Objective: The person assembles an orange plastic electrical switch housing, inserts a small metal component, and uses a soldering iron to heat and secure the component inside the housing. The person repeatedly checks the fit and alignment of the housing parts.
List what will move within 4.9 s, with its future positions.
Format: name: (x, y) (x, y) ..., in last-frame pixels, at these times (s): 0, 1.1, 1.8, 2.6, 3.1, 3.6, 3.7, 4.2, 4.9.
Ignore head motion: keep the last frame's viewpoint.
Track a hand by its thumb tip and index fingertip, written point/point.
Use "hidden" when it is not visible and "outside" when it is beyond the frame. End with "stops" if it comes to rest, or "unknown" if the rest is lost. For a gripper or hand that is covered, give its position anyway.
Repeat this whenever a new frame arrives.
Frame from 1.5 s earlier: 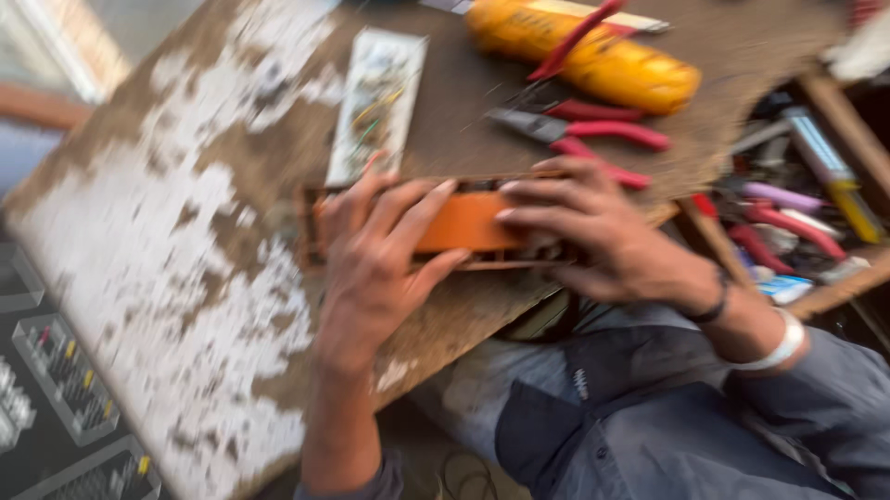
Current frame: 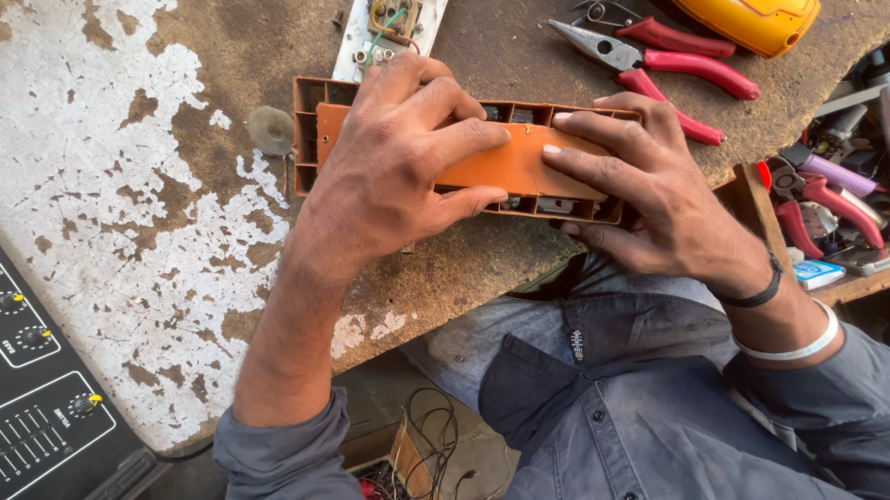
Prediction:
left hand: (499, 199)/(500, 135) (496, 196)/(509, 132) (495, 194)/(510, 116) (497, 222)/(532, 103) (540, 223)/(529, 97) (557, 208)/(534, 101) (545, 205)/(537, 98) (517, 206)/(519, 112) (514, 211)/(519, 107)
right hand: (580, 235)/(545, 162) (556, 232)/(527, 187) (561, 236)/(552, 168) (574, 229)/(647, 98) (575, 234)/(611, 106) (585, 227)/(617, 109) (587, 224)/(614, 105) (569, 225)/(601, 105) (561, 226)/(599, 104)

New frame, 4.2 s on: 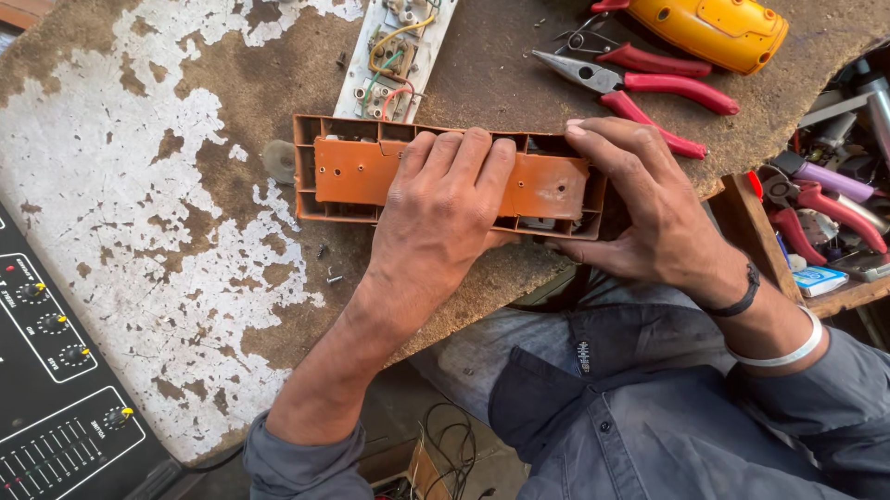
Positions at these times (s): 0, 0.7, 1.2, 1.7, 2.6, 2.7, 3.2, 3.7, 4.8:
left hand: (509, 226)/(503, 141) (506, 231)/(503, 137) (488, 240)/(494, 137) (481, 237)/(479, 135) (470, 242)/(483, 140) (469, 244)/(481, 141) (470, 241)/(484, 141) (476, 229)/(483, 138) (464, 229)/(473, 147)
right hand: (559, 242)/(576, 133) (551, 244)/(575, 132) (559, 246)/(578, 129) (568, 245)/(588, 128) (567, 248)/(596, 133) (566, 250)/(596, 133) (568, 254)/(592, 135) outside (583, 34)/(589, 39)

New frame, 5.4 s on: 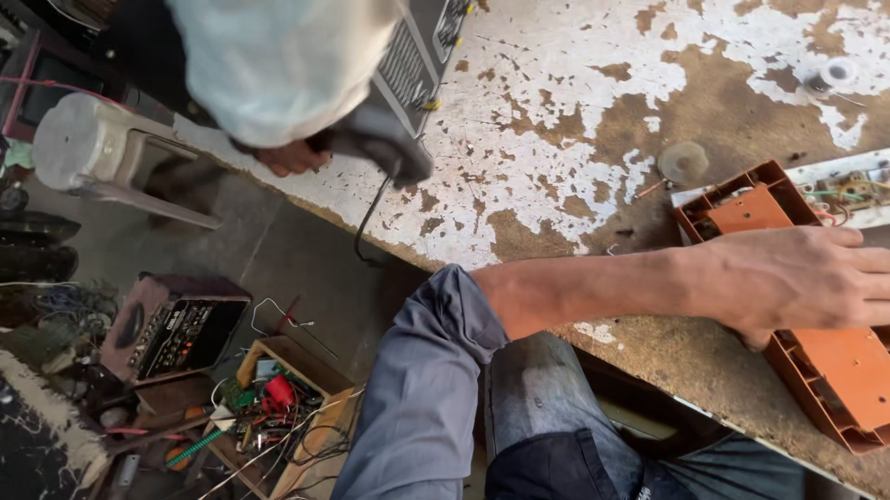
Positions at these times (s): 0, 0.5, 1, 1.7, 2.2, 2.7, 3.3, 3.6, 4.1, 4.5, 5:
orange plastic switch housing: (814, 306) (788, 271) (842, 266) (837, 269) (827, 270) (795, 325) (796, 299) (825, 295) (837, 285) (824, 299) (869, 309)
thin bent silver solder wire: hidden hidden outside outside outside (852, 418) outside outside outside outside outside
left hand: (778, 333)/outside (781, 289)/(846, 277) (796, 303)/outside (791, 304)/outside (803, 284)/(869, 275) (752, 333)/(828, 312) (742, 328)/(838, 290) (769, 325)/(861, 298) (785, 313)/(885, 287) (771, 332)/(882, 296) (861, 313)/(889, 296)
right hand: (768, 197)/(762, 200) outside outside outside outside (872, 366)/(880, 347) (865, 382)/(870, 361) outside outside outside outside

